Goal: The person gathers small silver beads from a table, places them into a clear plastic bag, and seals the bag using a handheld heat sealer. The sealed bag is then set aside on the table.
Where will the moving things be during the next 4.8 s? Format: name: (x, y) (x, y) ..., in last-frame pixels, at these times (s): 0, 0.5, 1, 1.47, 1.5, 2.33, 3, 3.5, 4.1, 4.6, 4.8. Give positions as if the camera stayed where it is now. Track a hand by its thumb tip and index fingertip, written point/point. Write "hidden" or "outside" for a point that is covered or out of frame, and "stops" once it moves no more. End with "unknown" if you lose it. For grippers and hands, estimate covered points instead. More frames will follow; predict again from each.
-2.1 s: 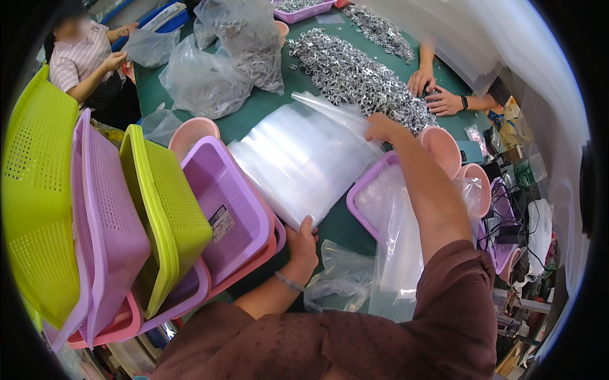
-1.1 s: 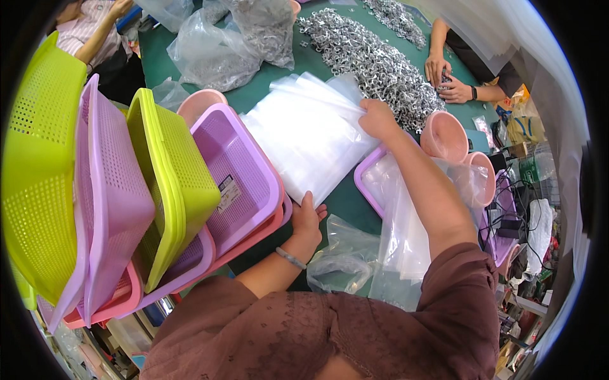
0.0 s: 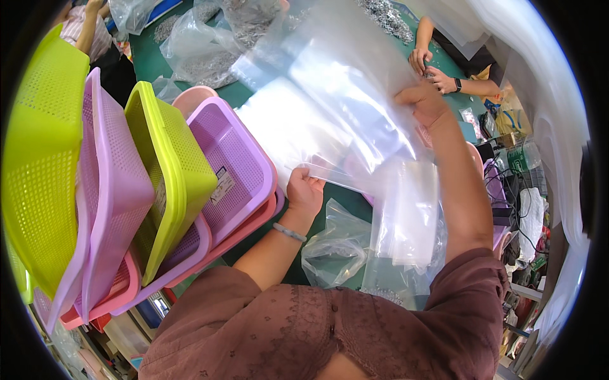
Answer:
stack of long clear plastic bags: (319, 119) (313, 151) (306, 149) (304, 142) (304, 143) (299, 144) (293, 140) (294, 142) (344, 121) (374, 247) (375, 270)
left hand: (302, 167)/(313, 158) (318, 162)/(329, 159) (319, 168)/(313, 161) (298, 157)/(270, 153) (297, 157)/(269, 154) (293, 158)/(267, 153) (294, 154)/(272, 152) (288, 154)/(286, 147) (343, 146)/(331, 132) (347, 245)/(368, 224) (351, 261)/(382, 247)
right hand: (399, 96)/(392, 83) (374, 161)/(364, 151) (352, 192)/(345, 176) (330, 121)/(331, 115) (329, 122)/(330, 117) (308, 130)/(308, 130) (302, 134)/(302, 129) (297, 141)/(293, 140) (361, 135)/(346, 121) (410, 252)/(400, 207) (404, 289)/(401, 242)

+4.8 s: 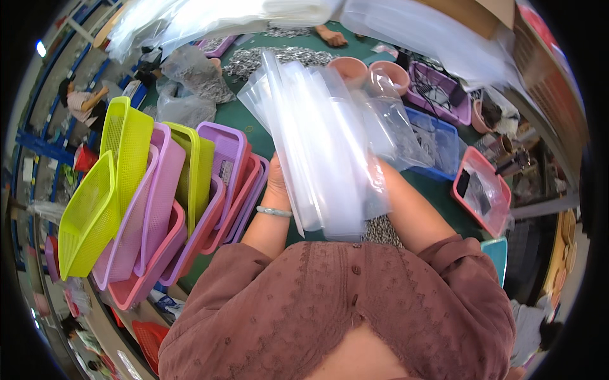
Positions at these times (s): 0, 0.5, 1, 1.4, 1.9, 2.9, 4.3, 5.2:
stack of long clear plastic bags: (319, 147) (334, 177) (428, 203) (426, 240) (437, 226) (400, 223) (373, 160) (379, 141)
left hand: (291, 141)/(313, 132) (317, 174)/(331, 170) (416, 195)/(423, 178) (422, 233)/(420, 219) (439, 219)/(446, 216) (392, 218)/(382, 195) (356, 157)/(362, 157) (349, 134)/(350, 131)
right hand: (345, 146)/(330, 127) (345, 196)/(333, 169) (424, 202)/(408, 183) (417, 252)/(405, 236) (419, 255)/(406, 236) (417, 230)/(409, 219) (405, 152)/(385, 140) (421, 181)/(404, 154)

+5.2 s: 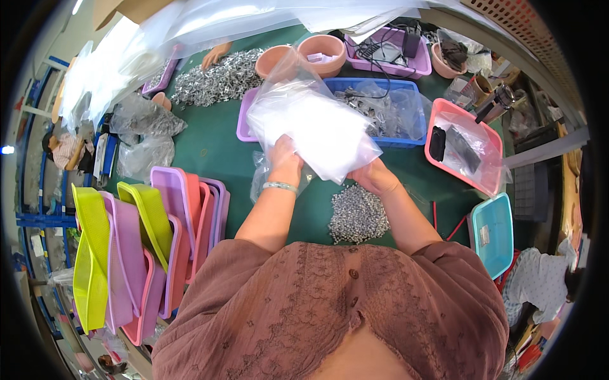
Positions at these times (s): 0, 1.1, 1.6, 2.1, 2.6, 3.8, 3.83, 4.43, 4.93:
stack of long clear plastic bags: (319, 128) (286, 121) (296, 130) (294, 125) (294, 125) (291, 131) (291, 131) (258, 148) (259, 166)
large clear outer plastic bag: (300, 104) (283, 128) (298, 136) (295, 131) (285, 130) (274, 138) (273, 138) (217, 148) (223, 162)
left hand: (290, 129)/(293, 124) (326, 161)/(333, 149) (278, 154)/(277, 158) (300, 152)/(278, 158) (301, 142)/(310, 143) (298, 147)/(308, 144) (299, 147)/(308, 143) (248, 169)/(275, 165) (274, 197)/(277, 183)
right hand: (366, 165)/(349, 134) (309, 123)/(309, 117) (344, 136)/(352, 122) (330, 129)/(335, 109) (344, 96)/(352, 84) (328, 111)/(320, 105) (325, 109)/(315, 104) (272, 202)/(276, 199) (286, 236)/(289, 231)

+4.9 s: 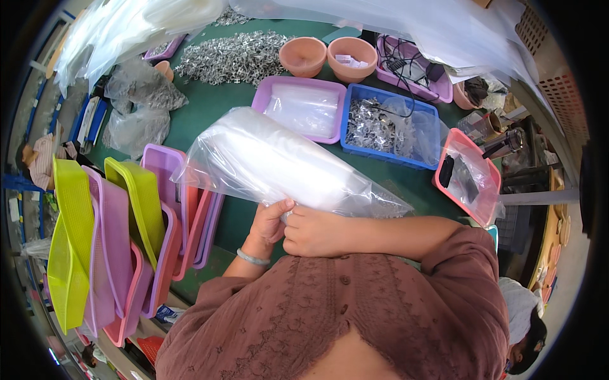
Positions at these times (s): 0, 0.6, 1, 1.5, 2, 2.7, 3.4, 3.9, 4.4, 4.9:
stack of long clear plastic bags: (278, 166) (283, 195) (286, 189) (284, 188) (284, 188) (286, 187) (284, 185) (283, 185) (286, 172) (314, 110)
large clear outer plastic bag: (281, 171) (258, 191) (260, 181) (258, 179) (261, 177) (263, 176) (259, 174) (258, 173) (260, 161) (311, 103)
stack of smaller clear plastic bags: (302, 108) (292, 111) (295, 114) (295, 116) (296, 117) (296, 117) (296, 115) (300, 105) (329, 62) (373, 53)
left hand: (290, 202)/(291, 186) (295, 230)/(291, 214) (297, 231)/(295, 221) (295, 226)/(293, 212) (296, 226)/(293, 211) (297, 224)/(294, 210) (295, 223)/(293, 209) (293, 219)/(289, 203) (299, 202)/(295, 184) (312, 100)/(315, 118)
right hand: (301, 247)/(304, 242) (323, 128)/(318, 101) (312, 122)/(316, 95) (312, 128)/(314, 99) (312, 130)/(317, 102) (311, 127)/(318, 105) (312, 124)/(317, 115) (319, 102)/(309, 91) (358, 61)/(350, 52) (409, 41)/(407, 32)

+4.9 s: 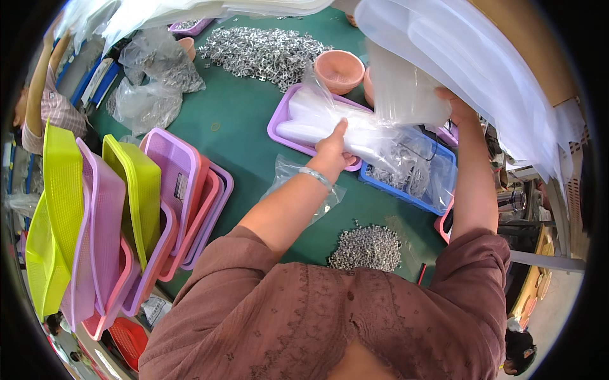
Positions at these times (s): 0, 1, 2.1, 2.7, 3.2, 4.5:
stack of long clear plastic bags: (338, 131) (332, 141) (329, 145) stops
stack of smaller clear plastic bags: (407, 85) (376, 90) (323, 116) (332, 114) (328, 123) (328, 116)
left hand: (339, 121)/(336, 138) (312, 146)/(304, 156) (313, 149)/(293, 123) (301, 135)/(282, 117) (295, 155)/(301, 124) (298, 133)/(301, 141)
right hand: (446, 84)/(445, 74) (418, 94)/(415, 69) (331, 111)/(322, 90) (298, 124)/(292, 109) (321, 110)/(322, 96) (372, 256)/(373, 248)

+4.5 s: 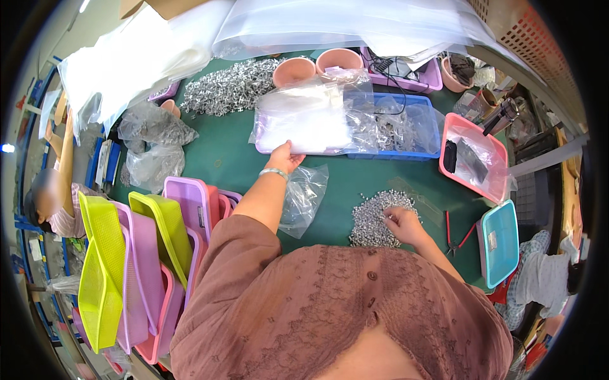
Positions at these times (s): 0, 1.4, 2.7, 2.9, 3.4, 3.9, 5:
stack of long clear plastic bags: (309, 138) (309, 138) (309, 138) (309, 138) (309, 138) (309, 138) (307, 125)
large clear outer plastic bag: (333, 128) (333, 128) (333, 128) (333, 128) (333, 128) (333, 128) (319, 125)
stack of smaller clear plastic bags: (304, 116) (301, 116) (298, 121) (295, 120) (294, 123) (307, 114) (378, 109)
left hand: (287, 140)/(293, 146) (297, 148)/(305, 159) (293, 146)/(302, 154) (297, 150)/(304, 155) (313, 154)/(311, 160) (303, 158)/(307, 159) (295, 137)/(293, 148)
right hand: (386, 222)/(385, 213) (383, 238)/(381, 227) (338, 123)/(341, 119) (317, 116)/(324, 116) (306, 130)/(311, 124) (334, 120)/(333, 113) (405, 132)/(406, 122)

